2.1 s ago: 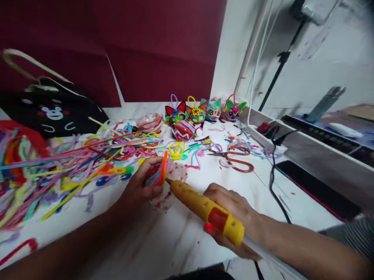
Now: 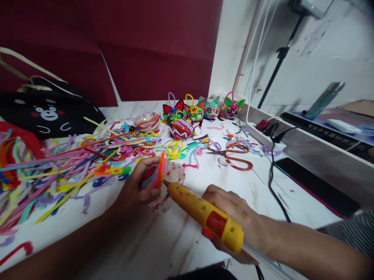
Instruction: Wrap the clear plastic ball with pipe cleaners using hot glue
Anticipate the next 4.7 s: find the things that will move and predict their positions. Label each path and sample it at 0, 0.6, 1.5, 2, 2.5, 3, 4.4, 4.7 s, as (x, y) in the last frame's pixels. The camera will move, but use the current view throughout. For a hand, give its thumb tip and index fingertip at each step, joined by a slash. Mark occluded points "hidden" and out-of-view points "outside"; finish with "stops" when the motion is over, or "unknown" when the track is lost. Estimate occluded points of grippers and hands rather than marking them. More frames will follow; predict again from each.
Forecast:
clear plastic ball wrapped with pipe cleaners: (157, 183) (160, 185) (158, 186) (159, 186) (158, 185) (158, 186) (164, 187) (166, 188)
yellow hot glue gun: (205, 214) (208, 202) (209, 217) (208, 223) (209, 221) (210, 222) (205, 193) (201, 195)
left hand: (159, 186)/(158, 163) (163, 193)/(163, 165) (163, 191)/(163, 164) (160, 192)/(163, 165) (159, 190)/(161, 164) (161, 191)/(162, 164) (167, 195)/(168, 170) (166, 200)/(173, 176)
right hand: (204, 232)/(200, 219) (205, 221)/(206, 212) (206, 235)/(201, 221) (207, 241)/(202, 227) (205, 236)/(201, 223) (206, 235)/(203, 224) (208, 208)/(207, 195) (194, 197)/(187, 174)

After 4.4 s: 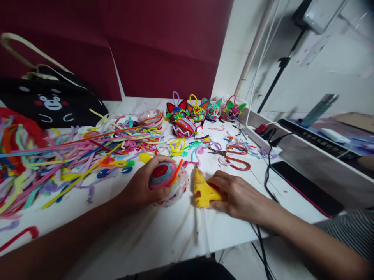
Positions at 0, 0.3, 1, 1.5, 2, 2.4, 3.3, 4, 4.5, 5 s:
clear plastic ball wrapped with pipe cleaners: (168, 180) (170, 182) (171, 184) (171, 186) (171, 189) (172, 189) (168, 189) (161, 187) (162, 184) (164, 184)
yellow hot glue gun: (204, 191) (201, 191) (206, 198) (206, 198) (206, 198) (206, 198) (206, 198) (206, 198) (206, 198) (203, 190)
left hand: (171, 188)/(172, 165) (169, 193)/(177, 171) (169, 195)/(177, 174) (168, 198)/(178, 177) (170, 202)/(178, 181) (170, 202)/(178, 179) (175, 203)/(178, 170) (160, 201)/(170, 170) (168, 194)/(171, 174) (169, 190)/(165, 162)
right hand: (209, 203)/(207, 191) (197, 190)/(192, 169) (191, 181)/(188, 183) (189, 179)/(186, 182) (187, 181)/(185, 177) (188, 179)/(183, 183) (186, 179)/(183, 182) (177, 186)/(178, 188) (175, 187)/(174, 191) (211, 200)/(206, 189)

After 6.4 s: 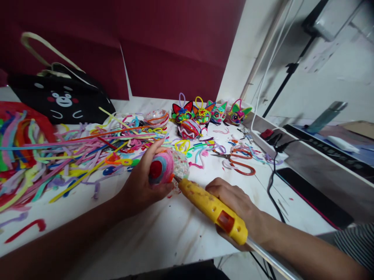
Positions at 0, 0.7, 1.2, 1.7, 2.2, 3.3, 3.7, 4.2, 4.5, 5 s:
clear plastic ball wrapped with pipe cleaners: (167, 168) (168, 172) (169, 175) (170, 177) (172, 177) (171, 179) (171, 179) (168, 177) (167, 177) (171, 186)
yellow hot glue gun: (212, 208) (212, 207) (213, 207) (214, 210) (214, 209) (216, 207) (216, 212) (218, 210) (220, 211) (231, 201)
left hand: (176, 180)/(162, 141) (175, 181)/(168, 145) (175, 181)/(171, 147) (177, 183)/(174, 150) (178, 182)/(174, 151) (177, 182)/(174, 152) (176, 183)/(173, 151) (168, 182)/(170, 153) (168, 184)/(173, 156) (170, 197)/(177, 180)
right hand: (213, 224)/(206, 209) (214, 217)/(212, 209) (214, 213)/(213, 208) (216, 213)/(214, 211) (216, 212)/(216, 210) (217, 214)/(218, 210) (220, 214)/(217, 212) (219, 215)/(218, 211) (221, 218)/(217, 210) (227, 211)/(225, 202)

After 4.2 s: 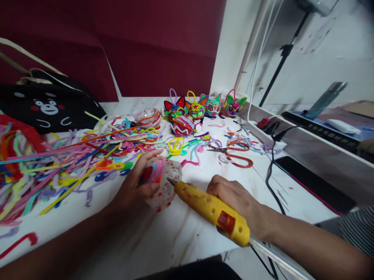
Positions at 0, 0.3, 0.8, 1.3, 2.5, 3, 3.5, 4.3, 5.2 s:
clear plastic ball wrapped with pipe cleaners: (159, 179) (159, 179) (165, 187) (165, 186) hidden (166, 187) (166, 185) (168, 178) (179, 166)
yellow hot glue gun: (210, 209) (213, 210) (223, 199) (223, 199) (221, 195) (216, 194) (205, 180) (223, 156) (224, 175)
left hand: (159, 184)/(161, 153) (160, 186)/(164, 156) (165, 198)/(171, 180) (168, 194)/(171, 178) unknown
right hand: (212, 215)/(211, 210) (213, 218)/(210, 209) (219, 210)/(217, 200) (222, 203)/(218, 198) (227, 209)/(229, 203) (221, 205)/(223, 202) (209, 195)/(213, 194) (227, 172)/(225, 169) (228, 185)/(226, 179)

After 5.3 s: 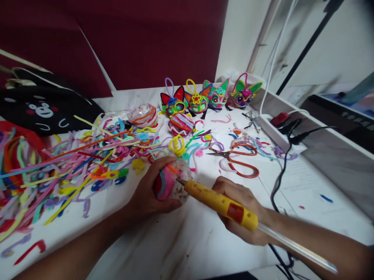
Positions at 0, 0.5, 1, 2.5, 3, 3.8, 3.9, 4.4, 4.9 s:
clear plastic ball wrapped with pipe cleaners: (172, 182) (172, 186) (171, 187) (171, 188) (174, 192) (173, 190) (173, 189) (171, 188) (173, 191)
yellow hot glue gun: (221, 204) (222, 213) (223, 218) (223, 225) (222, 221) (223, 225) (223, 225) (224, 228) (225, 225)
left hand: (183, 202)/(174, 160) (184, 208)/(176, 164) (184, 208)/(176, 166) (184, 209)/(175, 167) (187, 217)/(178, 171) (185, 212)/(176, 169) (185, 211)/(176, 168) (184, 211)/(175, 168) (184, 216)/(176, 171)
right hand: (223, 215)/(217, 209) (215, 226)/(215, 213) (216, 220)/(217, 215) (221, 224)/(215, 218) (218, 221)/(213, 214) (220, 223)/(216, 218) (218, 225)/(216, 219) (223, 229)/(216, 222) (219, 222)/(215, 217)

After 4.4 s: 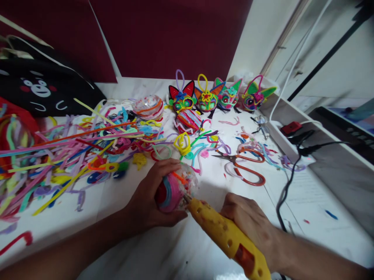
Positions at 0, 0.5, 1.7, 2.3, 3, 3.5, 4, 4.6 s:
clear plastic ball wrapped with pipe cleaners: (176, 189) (178, 193) (176, 192) (164, 178) (164, 188) (165, 199) (164, 203) (168, 202)
yellow hot glue gun: (229, 237) (230, 234) (229, 238) (219, 197) (226, 206) (217, 218) (218, 233) (218, 233)
left hand: (187, 214)/(182, 169) (187, 220)/(184, 171) (187, 215)/(182, 170) (169, 199)/(170, 160) (162, 212)/(173, 166) (160, 228)/(180, 187) (160, 217)/(175, 191) (175, 215)/(179, 187)
right hand: (238, 245)/(224, 232) (229, 233)/(223, 226) (243, 251)/(224, 233) (224, 205)/(219, 198) (238, 217)/(227, 203) (211, 209)/(199, 202) (180, 205)/(178, 198) (178, 205)/(178, 198)

